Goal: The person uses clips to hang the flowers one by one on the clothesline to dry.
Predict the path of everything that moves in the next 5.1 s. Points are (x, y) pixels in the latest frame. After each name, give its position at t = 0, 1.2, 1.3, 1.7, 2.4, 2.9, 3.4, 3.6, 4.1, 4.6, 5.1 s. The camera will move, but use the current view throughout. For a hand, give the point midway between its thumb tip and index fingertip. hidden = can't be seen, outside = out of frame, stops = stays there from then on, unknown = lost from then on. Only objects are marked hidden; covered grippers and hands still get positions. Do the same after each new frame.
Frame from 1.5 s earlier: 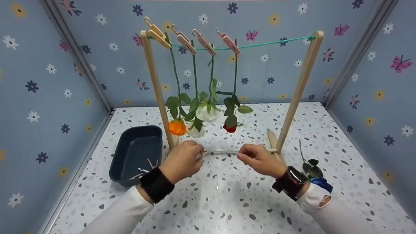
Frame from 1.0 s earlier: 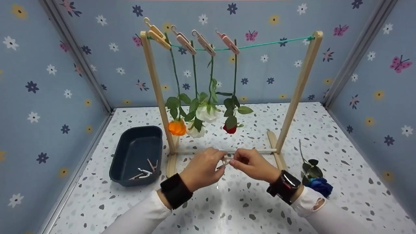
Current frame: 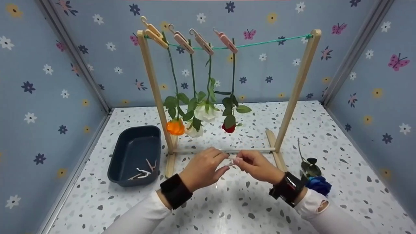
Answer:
pale pink clothes clip: (228, 162) (222, 162) (222, 162) (222, 164) (223, 166) (220, 165) (217, 157) (217, 149) (219, 123) (222, 96) (225, 68)
blue rose with leafy stem: (309, 168) (309, 168) (309, 168) (309, 168) (305, 169) (310, 167) (315, 160) (313, 155) (309, 141) (306, 135) (294, 130)
left hand: (224, 159) (214, 162) (214, 162) (214, 164) (214, 165) (212, 165) (209, 157) (208, 149) (209, 125) (210, 100) (214, 72)
right hand: (232, 161) (287, 141) (289, 141) (294, 141) (294, 141) (297, 140) (301, 128) (301, 120) (299, 106) (304, 104) (292, 99)

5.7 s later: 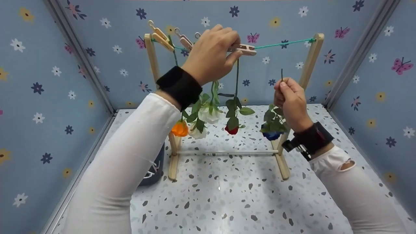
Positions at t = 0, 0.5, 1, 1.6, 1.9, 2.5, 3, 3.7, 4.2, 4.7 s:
pale pink clothes clip: (243, 49) (256, 42) (260, 41) (261, 43) (262, 43) (262, 44) (261, 45) (261, 45) stops
blue rose with leafy stem: (275, 114) (270, 99) (263, 90) (259, 89) (258, 89) (257, 90) (256, 92) (260, 95) stops
left hand: (234, 48) (246, 36) (250, 32) (250, 32) (250, 32) (250, 33) (250, 33) (256, 30) (247, 58) (197, 85)
right hand: (274, 84) (269, 66) (262, 55) (257, 54) (257, 53) (256, 55) (256, 56) (256, 58) (264, 57) (277, 75)

